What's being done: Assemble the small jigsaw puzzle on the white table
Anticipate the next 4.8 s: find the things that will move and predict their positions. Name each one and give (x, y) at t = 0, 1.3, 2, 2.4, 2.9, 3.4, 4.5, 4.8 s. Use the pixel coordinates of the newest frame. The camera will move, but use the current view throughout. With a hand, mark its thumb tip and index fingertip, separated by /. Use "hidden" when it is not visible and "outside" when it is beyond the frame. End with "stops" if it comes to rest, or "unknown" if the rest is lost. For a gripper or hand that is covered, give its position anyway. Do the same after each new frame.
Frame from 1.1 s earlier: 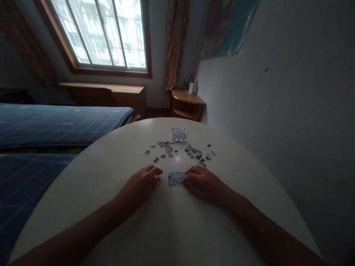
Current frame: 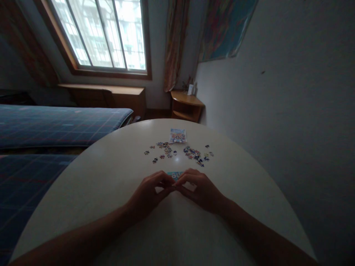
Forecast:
left hand: (174, 186)/(173, 187) (165, 183)/(174, 179) stops
right hand: (176, 188)/(176, 188) (187, 179)/(184, 180) (185, 183)/(184, 183) (186, 183)/(183, 183) (187, 183)/(186, 185) (187, 182)/(187, 184) (187, 183)/(186, 185) (193, 159)/(191, 159)

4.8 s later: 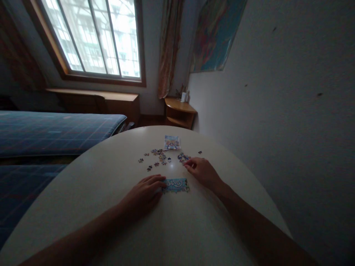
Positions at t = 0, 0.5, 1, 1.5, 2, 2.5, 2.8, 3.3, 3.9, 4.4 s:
partly assembled blue jigsaw section: (175, 185) (170, 186) (170, 186) (170, 186) (170, 186) (170, 186) (170, 186) (167, 184) stops
small bluish jigsaw piece: hidden hidden hidden (187, 147) (171, 179) (168, 184) (169, 188) (165, 192) hidden hidden
left hand: (158, 192)/(167, 187) (159, 192)/(167, 188) (159, 192)/(167, 188) (159, 192)/(167, 188) (162, 188)/(166, 180) (165, 188)/(167, 187) (163, 190)/(166, 189) (161, 195)/(166, 194) (160, 194)/(165, 191) (161, 194)/(165, 195)
right hand: (187, 166)/(185, 165) (181, 152)/(184, 152) (185, 150)/(188, 148) (186, 148)/(187, 146) (172, 179)/(172, 176) (169, 187)/(169, 184) (171, 190)/(169, 186) (169, 195)/(167, 191) (169, 196)/(168, 194) (170, 194)/(168, 193)

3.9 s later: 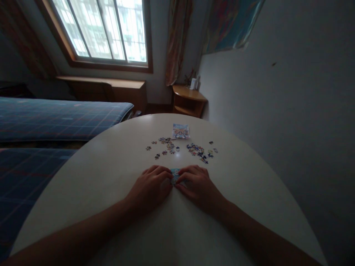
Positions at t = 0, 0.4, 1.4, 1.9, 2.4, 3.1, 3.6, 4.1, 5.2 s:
dark patterned jigsaw piece: (149, 148) (149, 148) (149, 148) (156, 163) (165, 183) (171, 178) (173, 177) (173, 177) (173, 181)
left hand: (168, 183)/(173, 180) (169, 183)/(173, 184) (159, 166)/(164, 161) (147, 165)/(150, 162) (161, 187)/(170, 184) (166, 177)/(170, 174) (167, 176)/(172, 175) (166, 176)/(171, 175) (165, 178)/(173, 167)
right hand: (177, 186)/(177, 183) (178, 184)/(176, 183) (184, 181)/(175, 177) (184, 182)/(174, 178) (179, 185)/(175, 178) (189, 174)/(180, 171) (186, 176)/(179, 173) (182, 181)/(178, 175) (175, 185)/(172, 177)

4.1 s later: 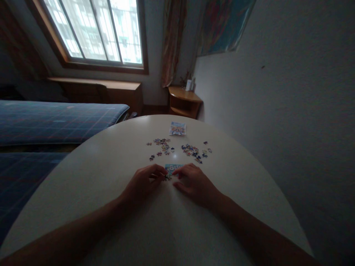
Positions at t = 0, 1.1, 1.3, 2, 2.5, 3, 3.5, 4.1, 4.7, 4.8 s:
left hand: (160, 176)/(165, 176) (160, 179)/(168, 167) (159, 180)/(168, 169) (161, 183)/(169, 173) (161, 181)/(168, 173) (164, 184)/(173, 175) (162, 179)/(166, 174) (163, 182)/(167, 171) stops
right hand: (176, 182)/(173, 175) (170, 186)/(167, 177) (170, 185)/(167, 177) (169, 185)/(169, 185) (172, 187)/(168, 185) (184, 182)/(178, 171) (183, 178)/(174, 172) (187, 178)/(177, 168) (186, 175)/(180, 169) (187, 175)/(181, 169)

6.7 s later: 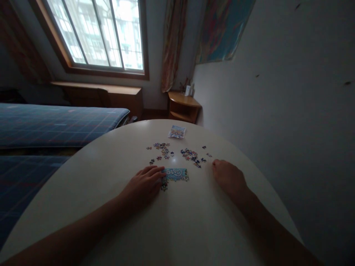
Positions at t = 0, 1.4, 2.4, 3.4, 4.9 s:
dark patterned jigsaw piece: (164, 187) (164, 187) (170, 194) stops
yellow-green jigsaw piece: (213, 164) (185, 188) (176, 185) stops
left hand: (159, 182)/(166, 176) (159, 182)/(167, 176) (163, 189)/(172, 181) (164, 189)/(172, 181) (164, 191)/(174, 183)
right hand: (215, 166)/(213, 169) (188, 195)/(185, 190) (177, 186)/(174, 184) (184, 190)/(175, 189) (181, 191)/(177, 191)

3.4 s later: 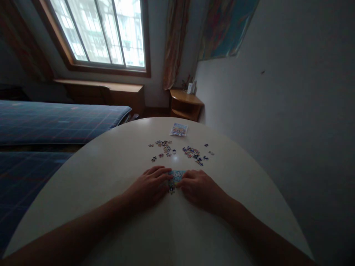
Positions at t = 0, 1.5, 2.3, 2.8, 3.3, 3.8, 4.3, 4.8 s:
yellow-green jigsaw piece: (178, 185) (177, 184) (175, 185) (174, 186) (173, 187) stops
left hand: (166, 186)/(174, 178) (166, 188)/(176, 181) (167, 193)/(172, 182) stops
right hand: (186, 187)/(177, 186) (183, 188)/(179, 188) (187, 186)/(182, 182) (186, 185)/(182, 178) (186, 186)/(182, 179) stops

